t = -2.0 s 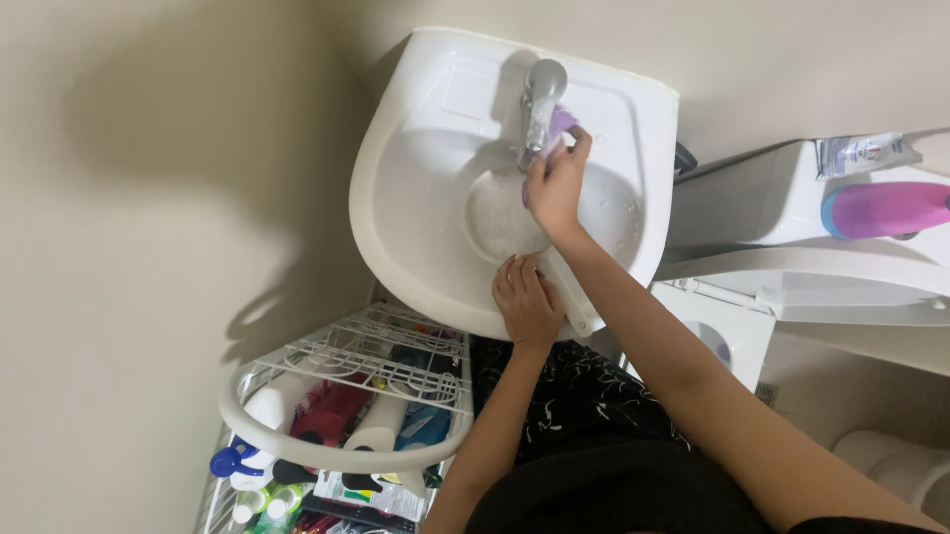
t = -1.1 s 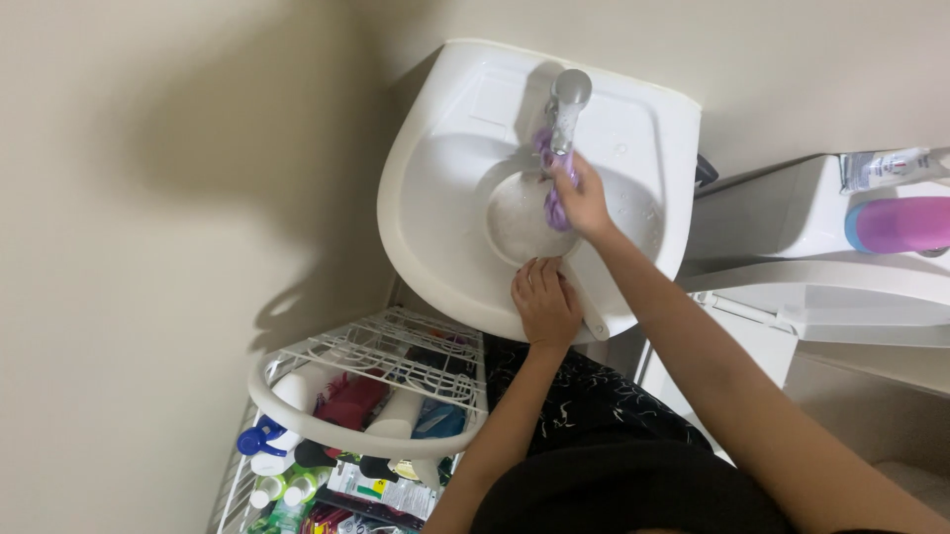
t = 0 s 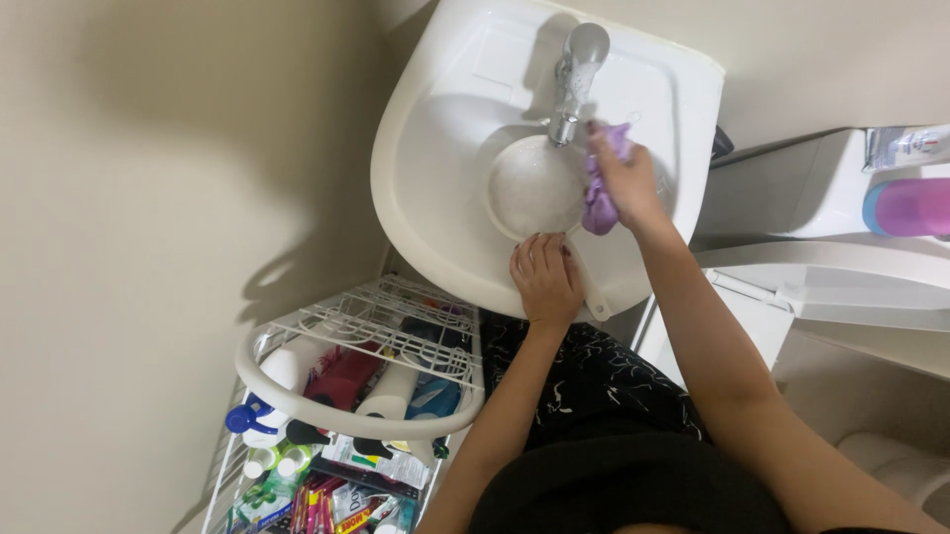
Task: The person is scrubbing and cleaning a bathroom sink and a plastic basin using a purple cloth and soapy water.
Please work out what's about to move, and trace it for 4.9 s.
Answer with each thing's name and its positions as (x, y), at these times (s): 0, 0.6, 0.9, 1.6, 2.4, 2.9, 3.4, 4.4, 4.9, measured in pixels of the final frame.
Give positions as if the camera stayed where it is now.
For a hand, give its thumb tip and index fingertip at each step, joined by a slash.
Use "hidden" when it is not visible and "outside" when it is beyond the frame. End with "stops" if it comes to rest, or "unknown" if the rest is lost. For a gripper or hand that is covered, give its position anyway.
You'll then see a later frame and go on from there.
purple cloth: (601, 185) (558, 75) (564, 40) (614, 73) (615, 73) (624, 83) (541, 213) (476, 74) (470, 105)
left hand: (567, 257)/(557, 235) (571, 256)/(562, 234) (570, 257)/(562, 237) (568, 258)/(562, 235) (572, 262)/(564, 240) (576, 268)/(571, 237) (573, 251)/(563, 242) (438, 244)/(394, 240) (435, 231)/(387, 228)
right hand: (602, 136)/(609, 150) (555, 57)/(574, 49) (578, 35)/(587, 29) (594, 85)/(596, 90) (642, 36)/(635, 48) (578, 126)/(575, 99) (538, 227)/(549, 199) (463, 80)/(471, 29) (477, 92)/(461, 77)

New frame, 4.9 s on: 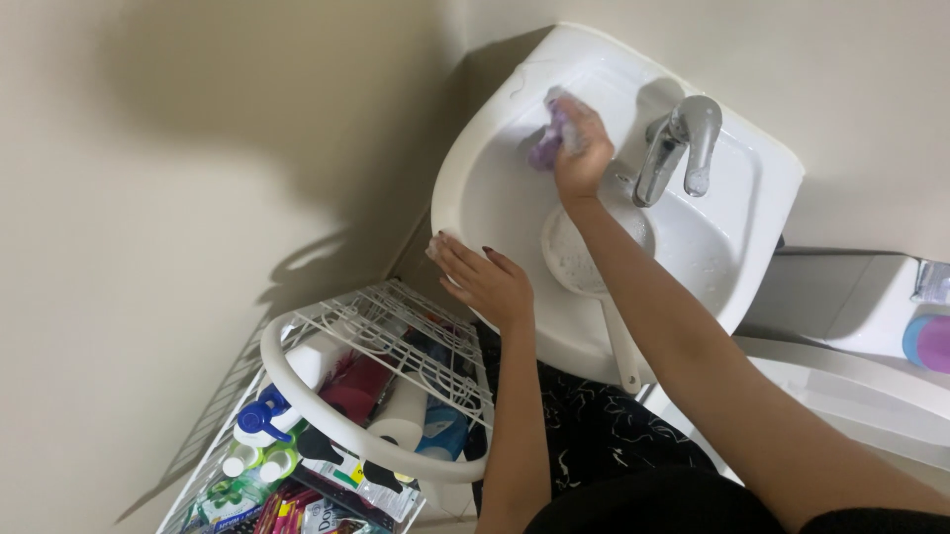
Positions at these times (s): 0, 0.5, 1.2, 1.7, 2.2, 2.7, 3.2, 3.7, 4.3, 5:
purple cloth: (552, 133) (560, 88) (466, 197) (473, 252) (505, 271) (568, 341) (572, 329) (687, 313) (644, 281) (632, 265)
white plastic dipper with handle: (594, 248) (594, 248) (594, 248) (594, 248) (594, 248) (594, 248) (594, 248) (621, 242) (594, 236) (542, 234)
left hand: (487, 250)/(441, 235) (488, 250)/(445, 235) (494, 264)/(446, 259) (528, 319)/(496, 305) (522, 315)/(495, 307) (552, 332)/(504, 318) (567, 321)/(545, 298) (603, 293)/(566, 276) (611, 291)/(609, 295) (571, 305)/(572, 313)
right hand: (563, 123)/(553, 105) (552, 72)/(562, 50) (452, 208)/(447, 182) (459, 259)/(445, 231) (482, 277)/(493, 238) (559, 336)/(560, 316) (553, 343)/(565, 313) (708, 308)/(696, 292) (637, 316)/(667, 262) (616, 293)/(611, 254)

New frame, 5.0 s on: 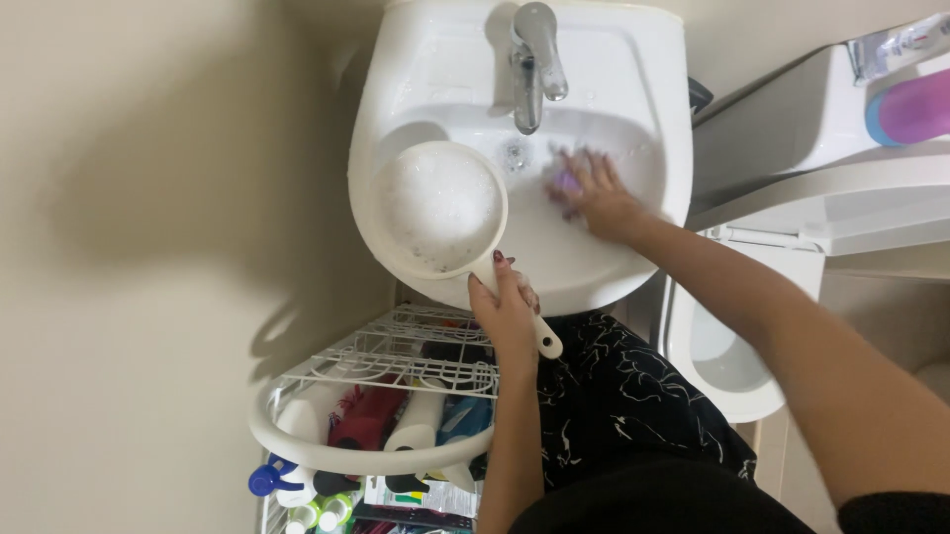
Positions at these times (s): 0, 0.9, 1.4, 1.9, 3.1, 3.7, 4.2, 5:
purple cloth: (567, 181) (597, 179) (553, 172) (514, 196) (638, 151) (561, 136) (511, 126) (402, 141)
white plastic dipper with handle: (439, 209) (480, 203) (515, 201) (514, 194) (499, 195) (442, 187) (460, 198) (415, 212)
left hand: (499, 257)/(509, 262) (529, 248)/(539, 258) (553, 240)/(564, 257) (546, 240)/(560, 250) (534, 242)/(549, 254) (489, 249)/(505, 261) (502, 258)/(520, 263) (464, 281)/(486, 281)
right hand: (567, 215)/(543, 182) (593, 180)/(610, 168) (537, 143)/(552, 137) (529, 203)/(535, 184) (632, 126)/(619, 120) (499, 272)/(484, 257) (578, 128)/(540, 119) (420, 196)/(415, 155)

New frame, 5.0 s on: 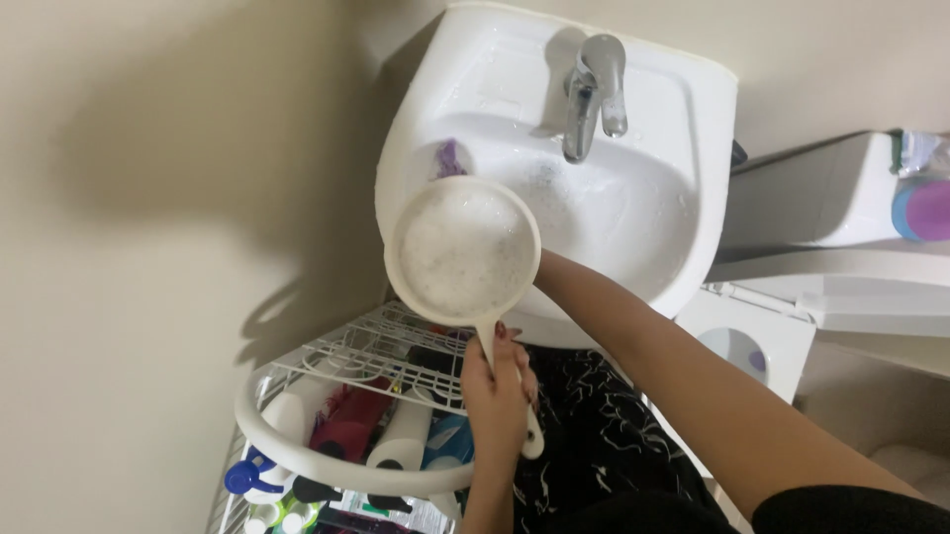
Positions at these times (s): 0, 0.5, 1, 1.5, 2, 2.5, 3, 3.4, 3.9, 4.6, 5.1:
purple cloth: (448, 159) (465, 158) (482, 157) (499, 156) (595, 226) (574, 299) (726, 257) (729, 262) (743, 269) (678, 269) (694, 278)
white plastic dipper with handle: (463, 251) (462, 249) (465, 253) (485, 249) (496, 252) (519, 229) (533, 228) (541, 209) (536, 207) (560, 210) (560, 210)
left hand: (500, 333)/(520, 334) (493, 333)/(513, 340) (497, 333)/(520, 340) (511, 335)/(531, 341) (521, 331)/(542, 337) (548, 294)/(561, 305) (553, 280)/(571, 293) (559, 260)/(577, 273) (577, 265)/(551, 260) (663, 231)/(680, 222) (686, 228)/(681, 209)
right hand: (454, 217)/(457, 175) (524, 290)/(509, 252) (608, 144)/(568, 146) (540, 151)/(493, 137) (602, 275)/(604, 253) (602, 322)/(590, 294) (730, 270)/(735, 252) (771, 255)/(736, 234) (798, 259)/(735, 224) (691, 279)/(692, 252) (688, 281)/(718, 257)

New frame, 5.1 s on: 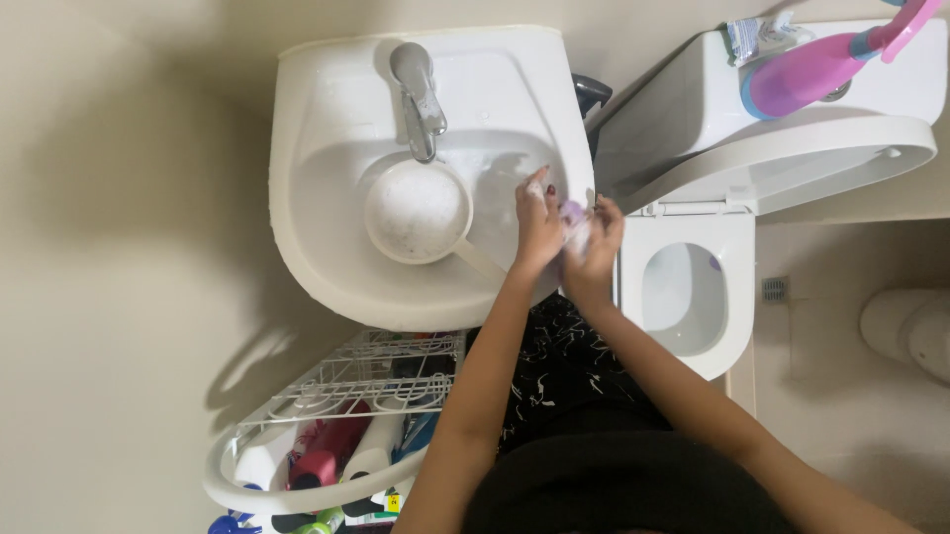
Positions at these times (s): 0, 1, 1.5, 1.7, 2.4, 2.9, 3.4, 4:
purple cloth: (573, 228) (571, 198) (553, 81) (573, 137) (496, 75) (476, 86) (503, 148) (540, 115)
left hand: (550, 186)/(545, 168) (600, 259)/(547, 210) (595, 242)/(540, 208) (587, 233)/(544, 205) (589, 237)/(550, 207) (592, 237)/(551, 206) (590, 233)/(545, 204) (589, 244)/(548, 217)
right hand: (563, 235)/(581, 204) (560, 218)/(599, 165) (563, 115)/(583, 97) (581, 168)/(591, 148) (508, 94)/(506, 61) (496, 104)/(482, 84) (530, 170)/(513, 153) (555, 147)/(544, 88)

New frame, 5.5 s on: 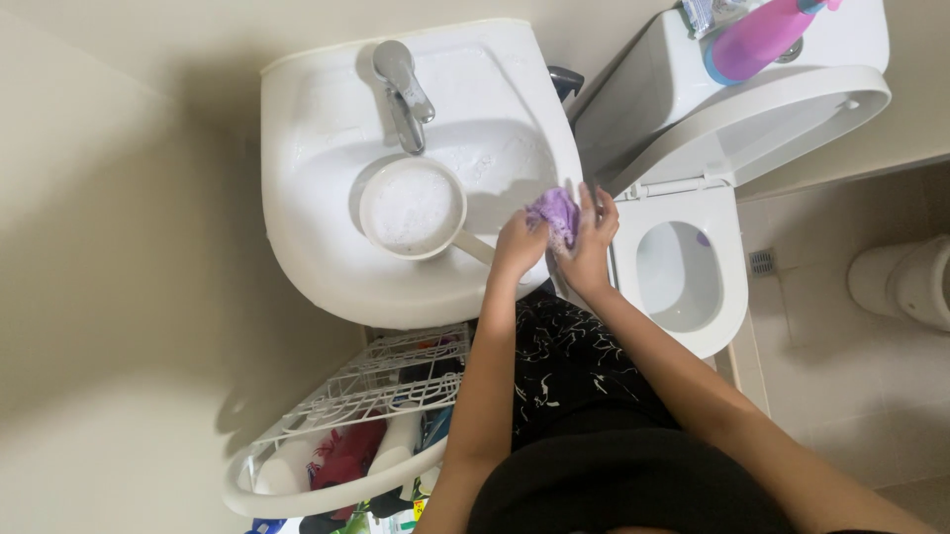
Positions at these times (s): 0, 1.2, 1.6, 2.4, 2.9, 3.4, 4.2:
purple cloth: (554, 217) (513, 214) (451, 197) (429, 178) (423, 230) (452, 197) (428, 222)
left hand: (547, 219)/(536, 218) (503, 195)/(506, 181) (405, 207)/(400, 188) (293, 232)/(288, 231) (381, 235)/(383, 227) (450, 248)/(444, 233) (454, 245)/(442, 221)
right hand: (554, 236)/(573, 188) (522, 222)/(518, 169) (496, 169)/(497, 159) (561, 100)/(544, 90) (442, 209)/(426, 201) (449, 241)/(443, 230) (421, 227)/(416, 221)

